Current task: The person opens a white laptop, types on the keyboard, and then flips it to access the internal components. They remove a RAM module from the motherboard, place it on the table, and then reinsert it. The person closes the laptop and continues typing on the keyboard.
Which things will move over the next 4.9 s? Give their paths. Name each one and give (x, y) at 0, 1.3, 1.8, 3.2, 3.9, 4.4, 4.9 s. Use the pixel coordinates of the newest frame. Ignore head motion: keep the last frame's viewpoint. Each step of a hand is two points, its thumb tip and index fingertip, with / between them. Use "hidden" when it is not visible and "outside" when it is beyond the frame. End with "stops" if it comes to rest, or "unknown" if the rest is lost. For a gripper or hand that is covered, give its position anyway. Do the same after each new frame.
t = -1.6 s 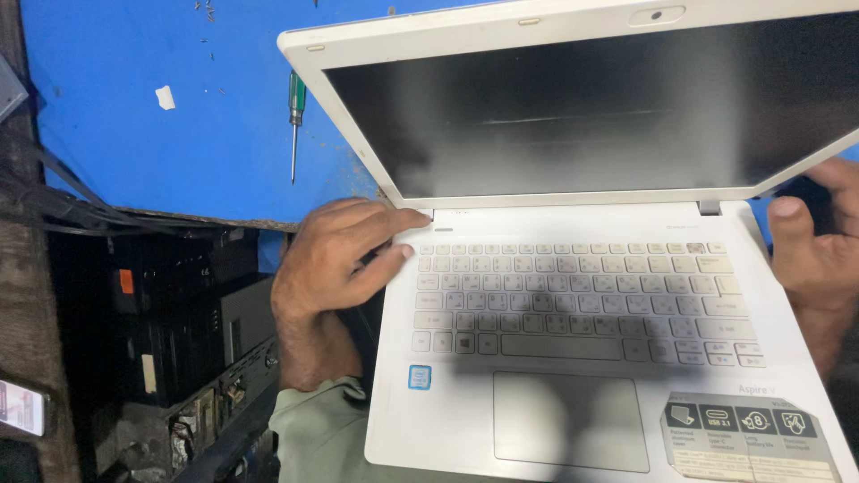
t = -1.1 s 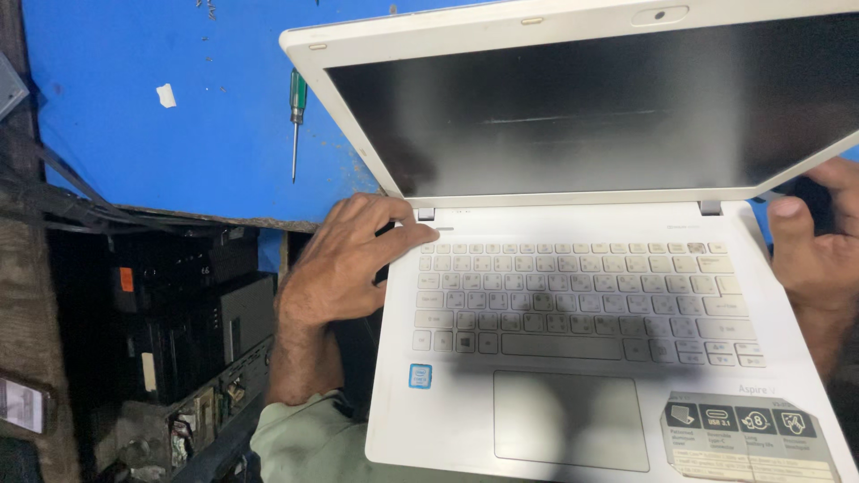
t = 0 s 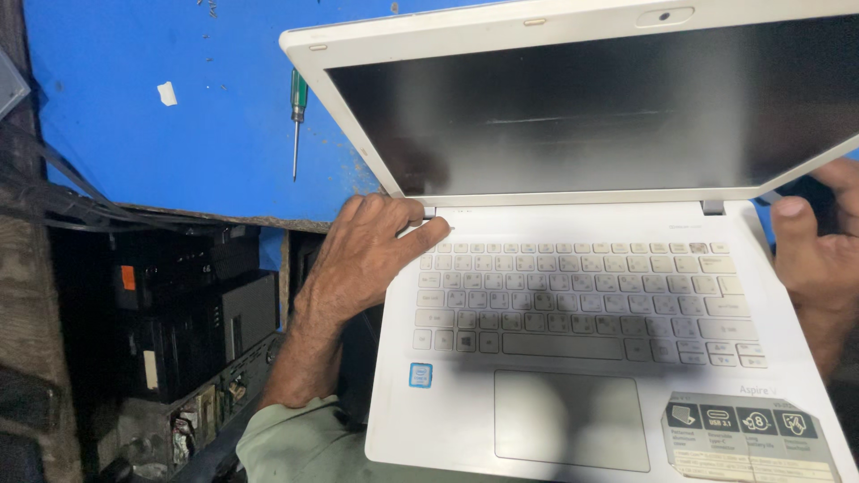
left hand: (428, 251)/(445, 230) (451, 269)/(443, 229) (451, 270)/(443, 228) (465, 328)/(500, 225) (459, 358)/(545, 246) (464, 346)/(543, 232) (467, 347)/(544, 230)
right hand: (774, 208)/(795, 182) (781, 201)/(791, 178) (778, 202)/(793, 177) (767, 202)/(788, 182) (764, 204)/(780, 182) (758, 208)/(781, 183) (755, 208)/(782, 178)

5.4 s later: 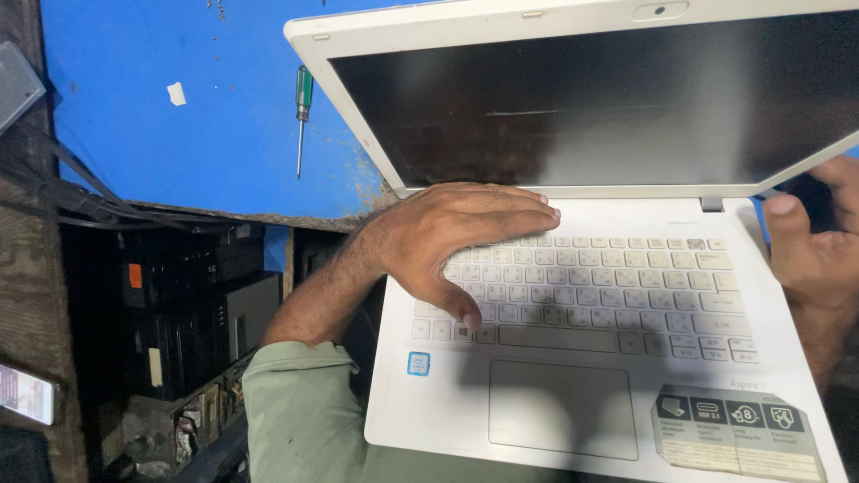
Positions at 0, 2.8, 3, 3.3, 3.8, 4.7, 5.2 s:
white laptop: (588, 250) (636, 156) (649, 128) (650, 93) (636, 95) (575, 95) (602, 91)
black charger cable with plug: hidden (421, 279) (417, 252) (421, 229) (379, 232) (335, 238) (362, 252)
left hand: (473, 338)/(549, 220) (417, 205)/(415, 186) (417, 190)/(417, 172) (419, 180)/(413, 166) (345, 181)/(355, 168) (367, 79)/(371, 88) (409, 141)/(388, 103)

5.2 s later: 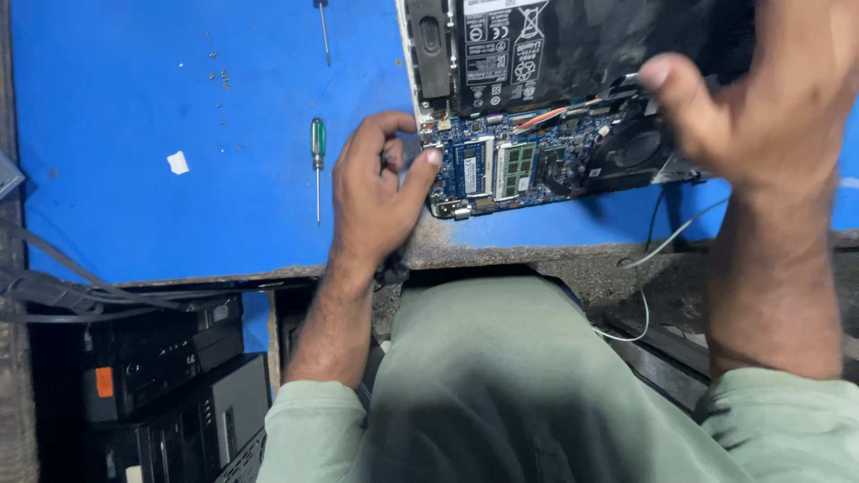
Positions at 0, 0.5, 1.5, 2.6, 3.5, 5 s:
white laptop: (597, 81) (607, 84) (603, 86) (606, 68) (606, 75) (607, 63)
black charger cable with plug: (397, 262) (409, 268) (431, 278) (435, 270) (432, 262) (437, 263)
left hand: (433, 152)/(411, 122) (479, 206)/(436, 161) (490, 187)/(424, 132) (464, 172)/(428, 131) stops
right hand: (645, 100)/(696, 39) (543, 156)/(567, 146) (525, 147)/(544, 145) (514, 229)/(531, 170) (517, 239)/(532, 196) (505, 231)/(522, 192)

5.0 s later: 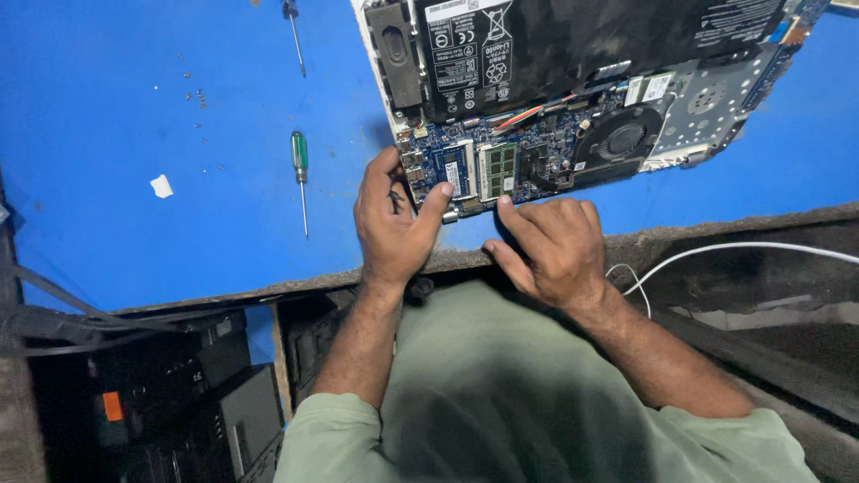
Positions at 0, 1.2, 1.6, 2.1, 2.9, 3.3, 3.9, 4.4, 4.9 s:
white laptop: (577, 72) (587, 76) (577, 74) (578, 75) (543, 58) stops
green RAM module: (499, 170) (502, 175) (502, 176) (569, 196) (710, 153) (722, 147) (708, 141) stops
left hand: (445, 185)/(408, 146) (434, 188)/(405, 147) (438, 190)/(402, 148) (436, 190)/(402, 150) (432, 182)/(395, 140) stops
right hand: (489, 245)/(502, 206) (518, 199)/(526, 191) (512, 190)/(519, 188) (575, 207)/(578, 196) (696, 191)/(713, 104) (712, 179)/(732, 119) (709, 169)/(713, 113) (709, 167)/(714, 108) (704, 169)/(706, 110)

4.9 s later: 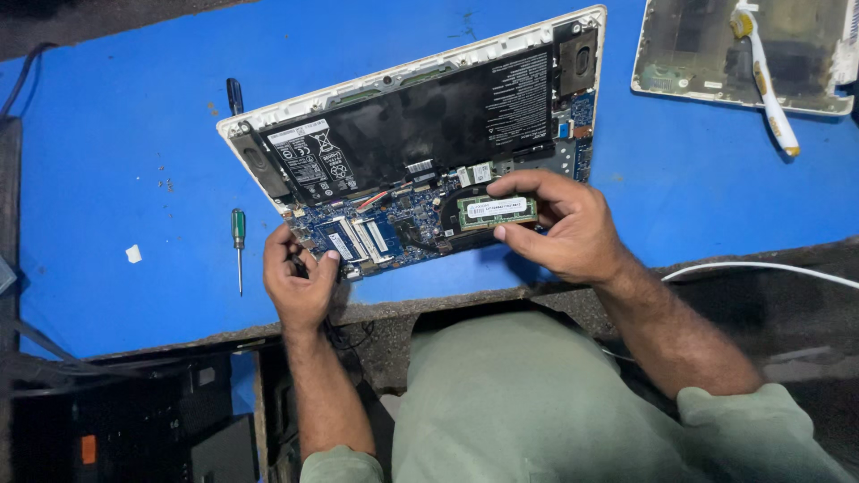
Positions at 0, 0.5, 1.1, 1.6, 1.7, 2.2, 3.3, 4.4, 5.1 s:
white laptop: (423, 148) (422, 145) (424, 143) (424, 141) (433, 146) (477, 140) (483, 144) (472, 158) (468, 156)
green RAM module: (497, 211) (496, 212) (501, 210) (502, 212) (526, 213) (648, 182) (602, 183) hidden (567, 199)
black charger cable with plug: (333, 326) (334, 326) (334, 324) (338, 325) (337, 326) (332, 334) (308, 334) (311, 338) (326, 327)
left hand: (330, 253)/(298, 222) (331, 251)/(299, 222) (334, 249)/(301, 220) (333, 250)/(299, 220) (335, 251)/(301, 222) (288, 269)/(279, 237) (291, 311)/(283, 298) (309, 293)/(290, 292) (311, 289)/(309, 291)
right hand: (503, 233)/(495, 190) (502, 236)/(494, 191) (505, 236)/(499, 188) (514, 242)/(508, 190) (537, 232)/(534, 191) (638, 189)/(662, 170) (582, 203)/(605, 180) (535, 212)/(563, 189) (537, 217)/(562, 184)

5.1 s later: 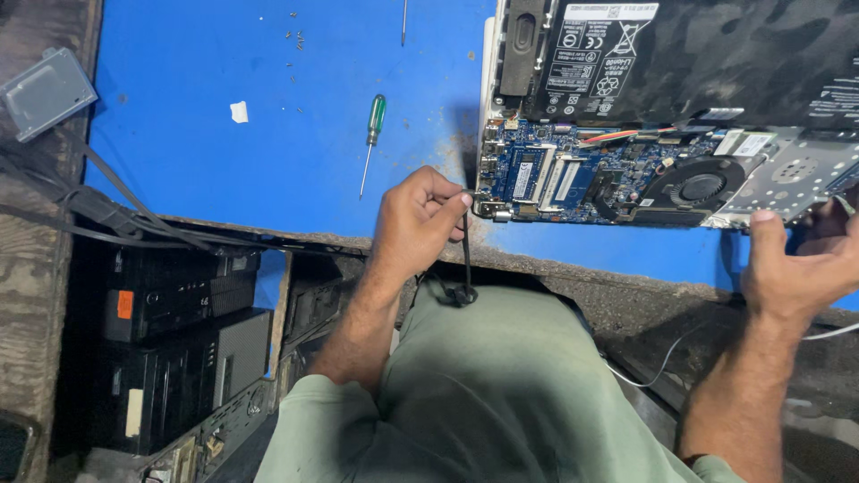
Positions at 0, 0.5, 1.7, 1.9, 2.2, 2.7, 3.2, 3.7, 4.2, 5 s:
white laptop: (685, 113) (685, 122) (679, 216) (680, 232) (666, 265) (657, 266) (664, 273) (669, 266) (667, 271) (676, 268)
green RAM module: (844, 207) (855, 213) outside stops
left hand: (466, 197)/(459, 198) (480, 183)/(449, 140) (464, 358)/(512, 266) (508, 395)/(522, 296) (519, 319)/(532, 244) (530, 294)/(541, 215) (543, 270)/(559, 225) (536, 277)/(561, 225) (497, 357)/(586, 244) (591, 330)/(635, 232)
right hand: (764, 212)/(817, 187) (789, 210)/outside outside outside/(845, 260) (831, 327)/outside (819, 331)/(857, 270) (808, 330)/outside (797, 335)/outside (835, 330)/outside (821, 339)/(858, 271)

